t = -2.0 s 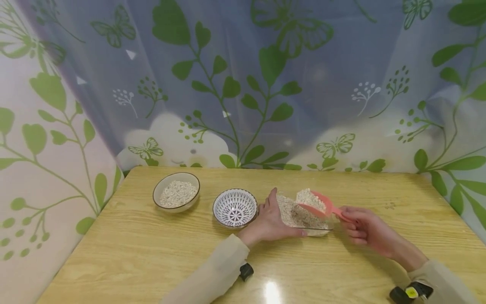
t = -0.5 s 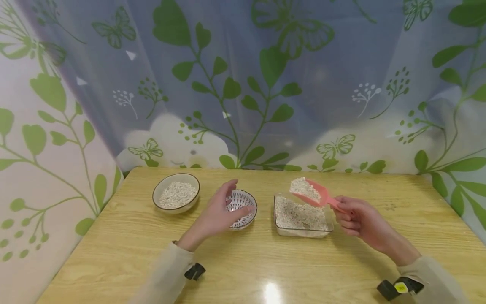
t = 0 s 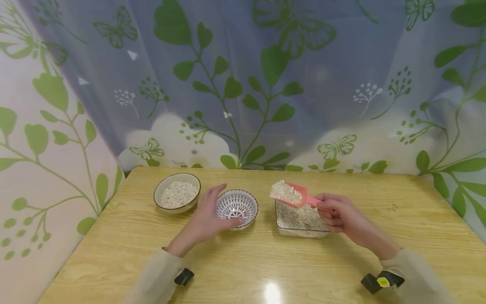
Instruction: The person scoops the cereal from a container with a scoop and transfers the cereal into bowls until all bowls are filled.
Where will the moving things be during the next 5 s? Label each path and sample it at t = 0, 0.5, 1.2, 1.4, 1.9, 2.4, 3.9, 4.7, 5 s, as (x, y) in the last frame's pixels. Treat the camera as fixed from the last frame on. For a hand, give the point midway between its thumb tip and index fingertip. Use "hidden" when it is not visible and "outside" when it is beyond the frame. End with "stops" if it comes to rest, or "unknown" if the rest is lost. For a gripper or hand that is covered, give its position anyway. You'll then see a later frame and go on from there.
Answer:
pink plastic scoop: (295, 196) (271, 196) (250, 198) (250, 197) (273, 200) (297, 206) (325, 210) (307, 212) (305, 213)
left hand: (235, 199) (235, 205) (236, 206) (236, 205) (238, 204) (249, 195) (288, 206) unknown
right hand: (312, 203) (285, 200) (266, 209) (268, 209) (289, 204) (317, 208) (335, 204) (321, 208) (318, 209)

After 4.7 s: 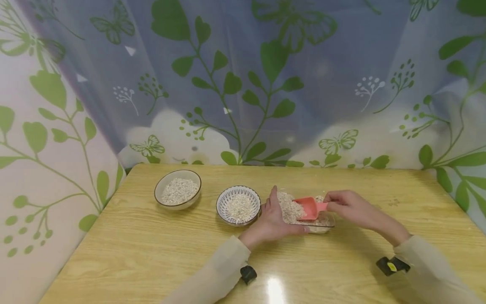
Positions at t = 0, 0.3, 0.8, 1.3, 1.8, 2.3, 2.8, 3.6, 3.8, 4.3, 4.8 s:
pink plastic scoop: (308, 209) (306, 209) (306, 211) (302, 211) (318, 205) (323, 195) (323, 192) (305, 188) (298, 189) (281, 189) (260, 194)
right hand: (322, 204) (319, 206) (323, 209) (321, 209) (337, 208) (340, 204) (340, 202) (323, 194) (318, 193) (301, 194) (280, 195)

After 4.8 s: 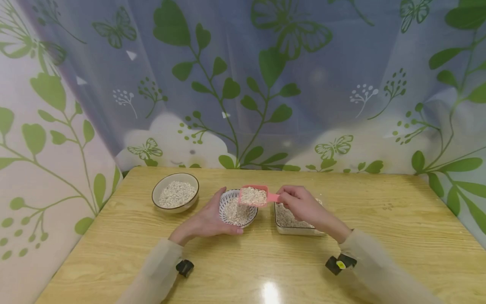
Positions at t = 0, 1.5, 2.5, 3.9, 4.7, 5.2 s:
pink plastic scoop: (257, 197) (267, 192) (297, 207) (317, 215) (317, 212) (307, 213)
left hand: (234, 205) (232, 201) (283, 202) (286, 204) unknown
right hand: (277, 198) (286, 197) (316, 203) (326, 206) (327, 203) (318, 209)

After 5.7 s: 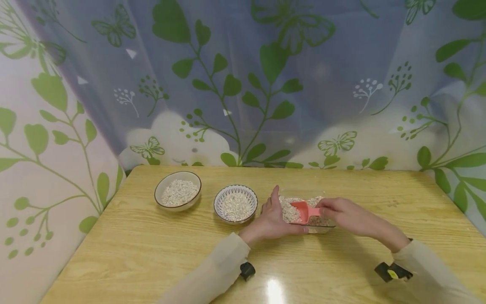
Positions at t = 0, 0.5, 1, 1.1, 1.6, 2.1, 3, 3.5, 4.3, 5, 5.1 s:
pink plastic scoop: (303, 212) (306, 210) (317, 202) (319, 201) (318, 197) (315, 192) (278, 187) (252, 194) (250, 195) (300, 190) (304, 197)
left hand: (289, 202) (289, 202) (290, 203) (290, 202) (290, 198) (258, 189) (231, 200) (232, 200) (232, 201) (250, 196) (257, 197)
right hand: (312, 207) (324, 208) (332, 207) (334, 206) (336, 203) (332, 200) (296, 193) (269, 194) (272, 200) (319, 192) (323, 196)

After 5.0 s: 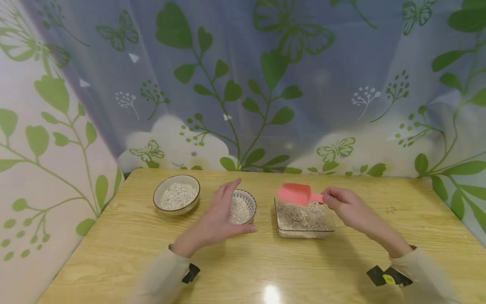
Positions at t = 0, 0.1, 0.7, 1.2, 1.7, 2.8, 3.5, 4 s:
pink plastic scoop: (298, 195) (303, 202) (303, 217) (317, 212) (322, 209) (310, 209) (298, 212) (296, 215)
left hand: (249, 200) (256, 201) (287, 208) (289, 208) (286, 208) (284, 207) unknown
right hand: (318, 197) (321, 201) (319, 212) (332, 207) (332, 207) (322, 203) (314, 209) (314, 212)

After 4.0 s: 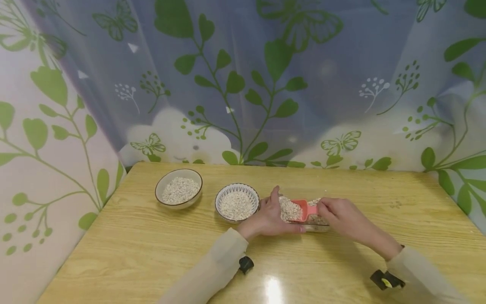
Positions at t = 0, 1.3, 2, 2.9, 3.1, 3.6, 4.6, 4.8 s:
pink plastic scoop: (300, 210) (321, 188) (294, 186) (253, 196) (247, 195) (247, 194) (265, 185) (280, 187)
left hand: (288, 202) (286, 185) (237, 189) (234, 199) stops
right hand: (318, 207) (339, 195) (314, 191) (270, 197) (266, 202) (273, 199) (282, 192) (297, 191)

